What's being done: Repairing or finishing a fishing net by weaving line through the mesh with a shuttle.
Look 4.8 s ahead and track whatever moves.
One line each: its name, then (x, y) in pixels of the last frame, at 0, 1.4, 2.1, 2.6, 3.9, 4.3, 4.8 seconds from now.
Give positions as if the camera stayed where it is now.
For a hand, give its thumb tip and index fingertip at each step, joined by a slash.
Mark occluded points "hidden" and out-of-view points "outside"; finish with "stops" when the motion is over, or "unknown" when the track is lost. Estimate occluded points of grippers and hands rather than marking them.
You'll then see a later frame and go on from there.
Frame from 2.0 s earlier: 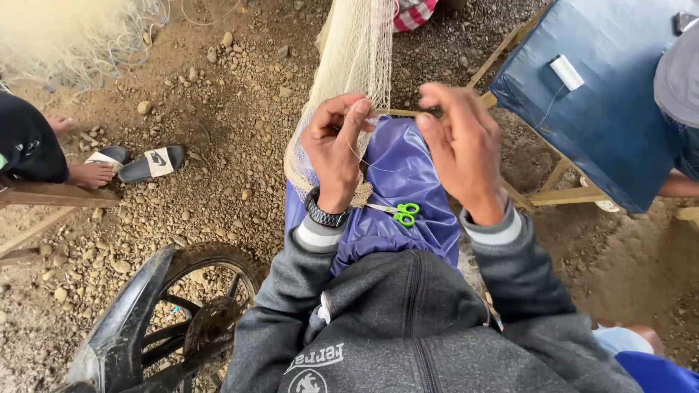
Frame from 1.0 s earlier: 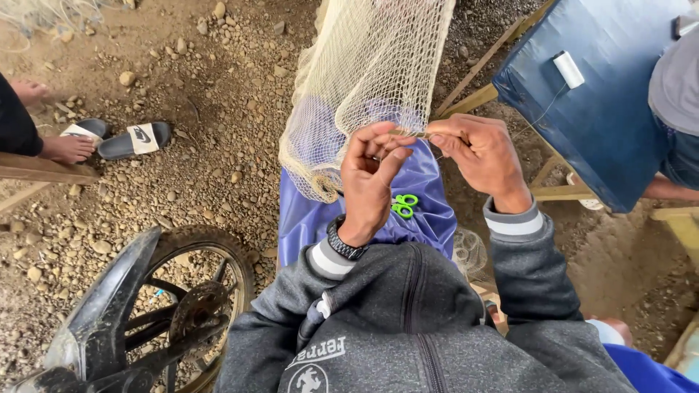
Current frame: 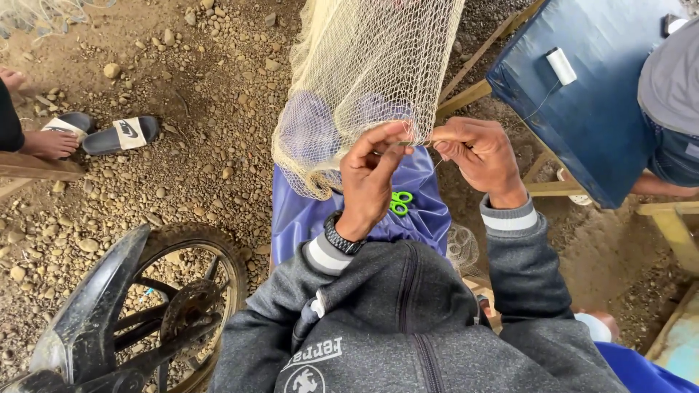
cream mesh fishing net: (363, 82) (332, 59) (341, 65) (355, 85) (349, 93) stops
pointed wooden netting shuttle with line: hidden hidden (327, 244) hidden (472, 125) (452, 130) hidden
flat bamboo mesh gauge stick: (415, 143) (372, 102) (385, 115) (412, 140) (404, 151) (393, 148) (377, 141)
left hand: (403, 146)/(398, 119) (334, 86)/(336, 86) (364, 106)/(360, 99) (392, 124)/(391, 125) (386, 148)/(386, 148) (387, 149)/(383, 156) (387, 151)/(384, 156)
right hand: (441, 140)/(424, 134) (381, 212)/(371, 189) (314, 231)/(289, 206) (338, 215)/(316, 194) (427, 122)/(441, 134) (422, 116)/(426, 141) (394, 136)/(396, 137)

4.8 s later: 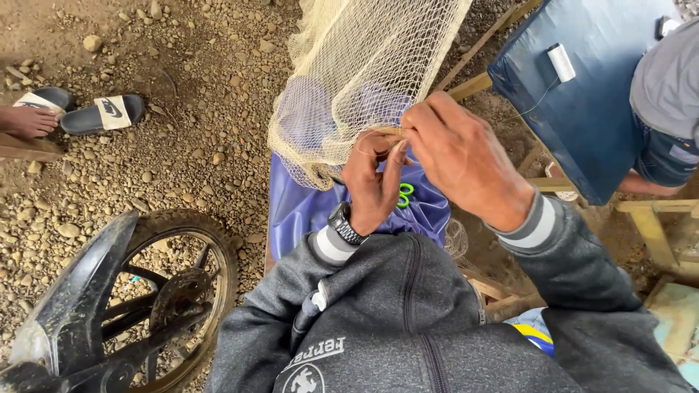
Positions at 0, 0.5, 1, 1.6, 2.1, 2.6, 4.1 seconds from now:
cream mesh fishing net: (363, 79) (361, 68) (351, 64) (365, 79) (365, 76) (369, 78) (361, 84)
flat bamboo mesh gauge stick: (391, 133) hidden hidden (399, 142) (398, 154) (401, 158) hidden
left hand: (401, 144)/(397, 149) (386, 138)/(384, 139) (371, 122)/(372, 116) (380, 135)/(376, 135) (378, 149)/(374, 145) (382, 156)/(378, 150) (375, 153)/(379, 151)
right hand: (409, 129)/(411, 130) (381, 116)/(375, 110) (582, 161)/(559, 134) (299, 248)/(285, 215) (285, 276)/(294, 222) (288, 277)/(298, 222) (409, 129)/(426, 139)

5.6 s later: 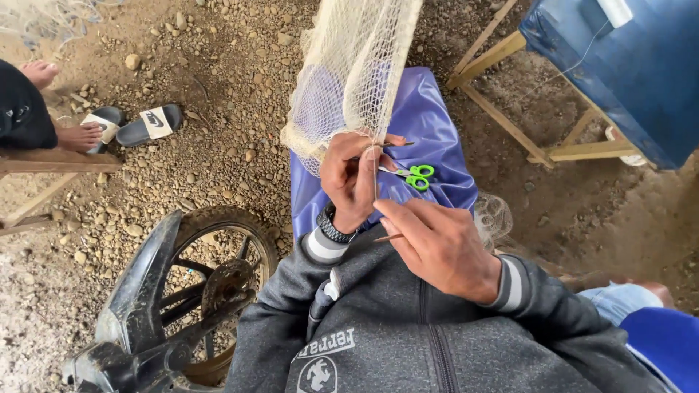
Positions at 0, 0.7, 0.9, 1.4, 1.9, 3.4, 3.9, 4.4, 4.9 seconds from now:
cream mesh fishing net: (355, 74) (357, 82) (353, 82) (344, 77) (340, 75) (329, 66) (335, 69) (336, 72) (357, 93)
pointed wooden netting shuttle with line: (402, 235) (384, 264) (374, 265) (408, 158) (401, 154) (372, 123) (376, 193) (378, 242) (380, 279)
flat bamboo mesh gauge stick: (389, 144) (397, 157) (397, 155) (391, 135) (383, 130) hidden hidden (378, 138) (382, 130)
left hand: (371, 148)/(374, 141) (373, 163)/(374, 159) (368, 163)/(371, 157) (353, 138)/(359, 135) (361, 140)/(367, 135) (350, 135)/(351, 126) (354, 144)/(351, 127) (354, 146)/(358, 141) (387, 175)/(386, 169)
right hand: (386, 218)/(373, 203) (375, 244)/(351, 226) (363, 248)/(346, 229) (417, 162)/(400, 152) (406, 153)/(390, 149) (374, 105)/(378, 116) (360, 193)/(344, 151) (439, 188)/(445, 152) (357, 283)/(340, 263)

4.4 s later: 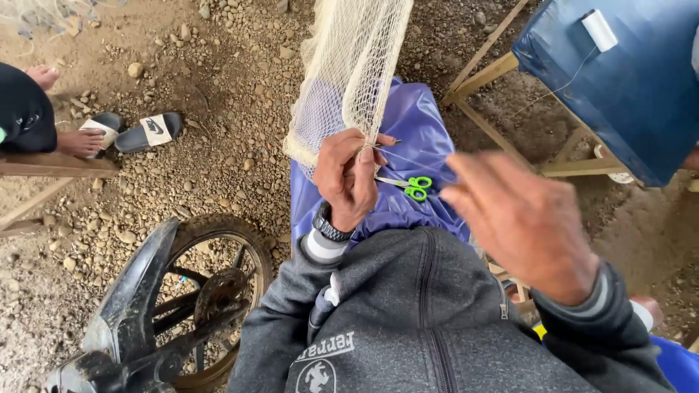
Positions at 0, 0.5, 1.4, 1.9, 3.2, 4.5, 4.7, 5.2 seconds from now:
cream mesh fishing net: (349, 79) (367, 99) (367, 47) (353, 36) (359, 84) (342, 80) (330, 87) (309, 87)
pointed wooden netting shuttle with line: (383, 245) (382, 283) hidden hidden (439, 181) (430, 149) hidden hidden
flat bamboo mesh gauge stick: (387, 143) (397, 136) (416, 123) (438, 117) (347, 205) (347, 212) stops
left hand: (363, 150)/(367, 146) (394, 179)/(393, 174) (375, 108)/(379, 111) (381, 89)/(375, 74) (343, 193)/(339, 193) (306, 170)/(326, 173) (291, 178)/(295, 179) (303, 177)/(274, 121)
right hand: (445, 193)/(451, 159) (360, 286)/(343, 266) (408, 131)/(399, 127) (439, 128)/(431, 129) (426, 155)/(398, 162) (410, 132)/(403, 120) (385, 110)/(382, 91) (351, 135)/(347, 115)

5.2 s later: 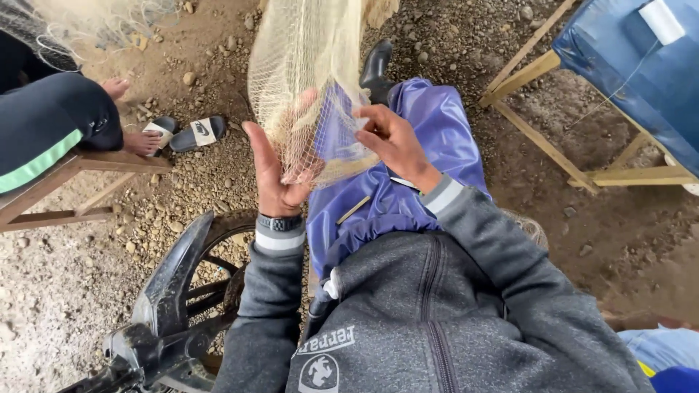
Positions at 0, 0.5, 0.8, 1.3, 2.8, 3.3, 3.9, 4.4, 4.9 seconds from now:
cream mesh fishing net: (308, 87) (308, 98) (314, 109) (302, 106) (290, 92) (283, 96) (297, 95) (289, 97) (290, 98)
pointed wooden netting shuttle with line: hidden hidden hidden hidden hidden (524, 287) (434, 230) (417, 230) hidden
left hand: (299, 171)/(279, 119) (281, 130)/(300, 129) (325, 149)/(318, 168) (320, 149)/(328, 172) (323, 155)/(337, 164) (300, 141)/(314, 167) (302, 145)/(321, 151) (298, 182)/(299, 146) (277, 149)/(296, 158)
right hand: (357, 134)/(355, 115) (383, 191)/(383, 193) (374, 207)/(378, 206) (375, 191)/(372, 190) (315, 180)/(301, 165) (526, 293)/(518, 281) (406, 225)/(388, 203) (394, 228)/(376, 211) (383, 211)/(365, 204)

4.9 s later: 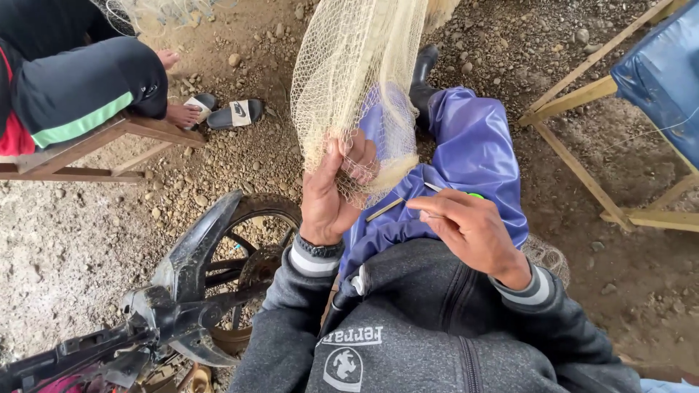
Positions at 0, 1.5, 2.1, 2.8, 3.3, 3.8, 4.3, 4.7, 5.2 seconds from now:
cream mesh fishing net: (358, 90) (383, 86) (387, 90) (382, 90) (383, 90) (372, 87) (366, 92) (372, 95) (371, 96)
pointed wooden netting shuttle with line: hidden (435, 141) (416, 146) (416, 147) (415, 146) (451, 190) (493, 243) (532, 241) (545, 243)
left hand: (331, 138)/(348, 149) (384, 150)/(379, 165) (389, 155)/(398, 161) (387, 156)/(401, 163) (386, 162)/(389, 169) (393, 161)/(397, 179) (384, 170)/(396, 170) (383, 167)/(393, 159) (380, 163)/(393, 161)
right hand: (425, 213)/(408, 203) (434, 139)/(434, 126) (416, 144)/(417, 139) (416, 147)/(418, 142) (415, 146)/(417, 140) (394, 178)/(377, 177) (463, 216)/(465, 176) (468, 196)/(465, 188) (478, 192)/(475, 186)

